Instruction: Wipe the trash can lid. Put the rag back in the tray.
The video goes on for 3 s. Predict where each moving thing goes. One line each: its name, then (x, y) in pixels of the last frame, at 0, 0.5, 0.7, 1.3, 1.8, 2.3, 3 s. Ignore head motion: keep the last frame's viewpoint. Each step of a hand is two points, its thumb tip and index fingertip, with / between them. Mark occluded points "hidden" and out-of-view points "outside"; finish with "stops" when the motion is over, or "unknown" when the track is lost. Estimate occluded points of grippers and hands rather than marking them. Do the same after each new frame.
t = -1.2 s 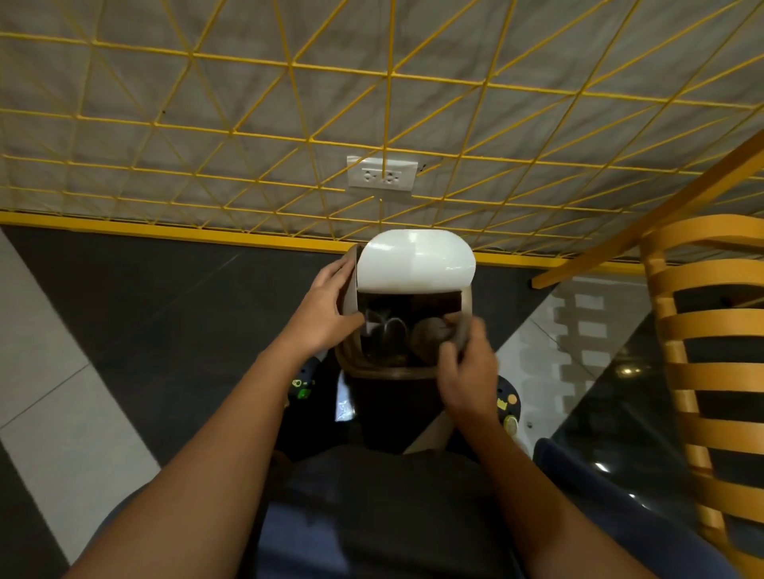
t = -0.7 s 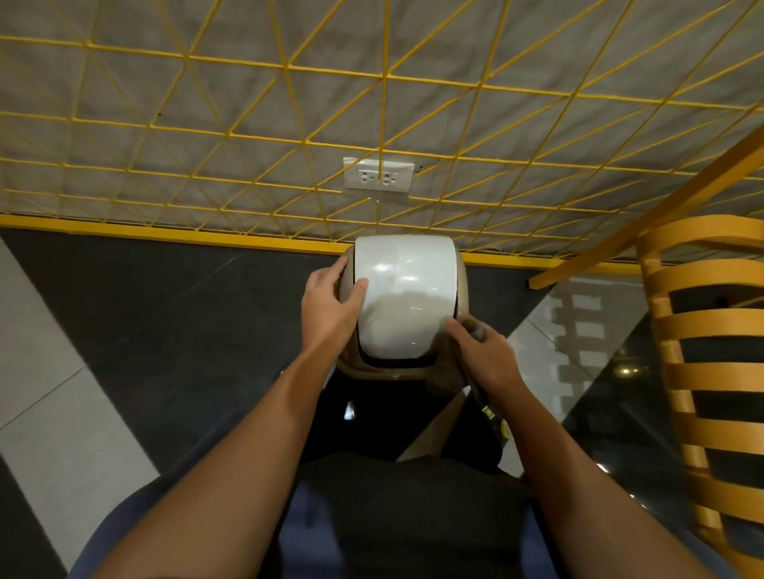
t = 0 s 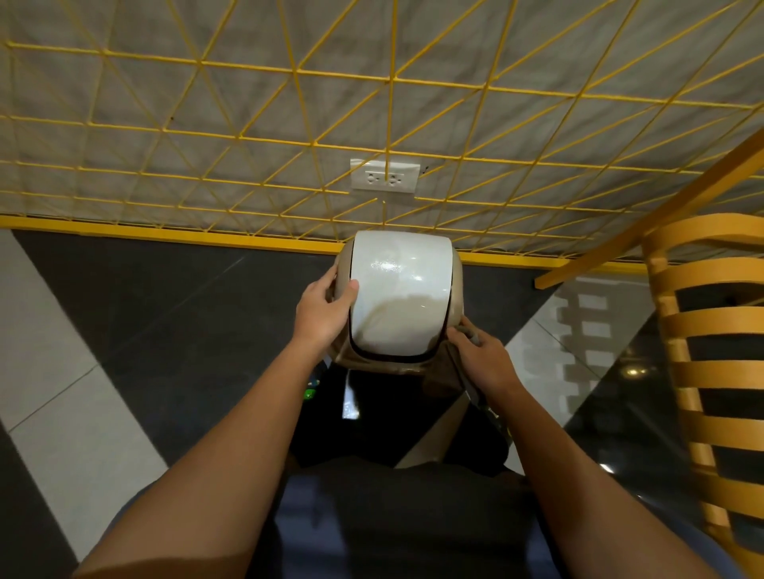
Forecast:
small trash can with white swing lid: (400, 298) (390, 285) stops
gray rag: (463, 352) (480, 355) (497, 357) outside outside outside outside
left hand: (353, 276)/(334, 258) (345, 300)/(338, 284) (390, 322)/(395, 305) outside outside outside outside
right hand: (451, 325)/(452, 307) (493, 314)/(494, 326) (517, 326)/(498, 324) outside outside outside outside

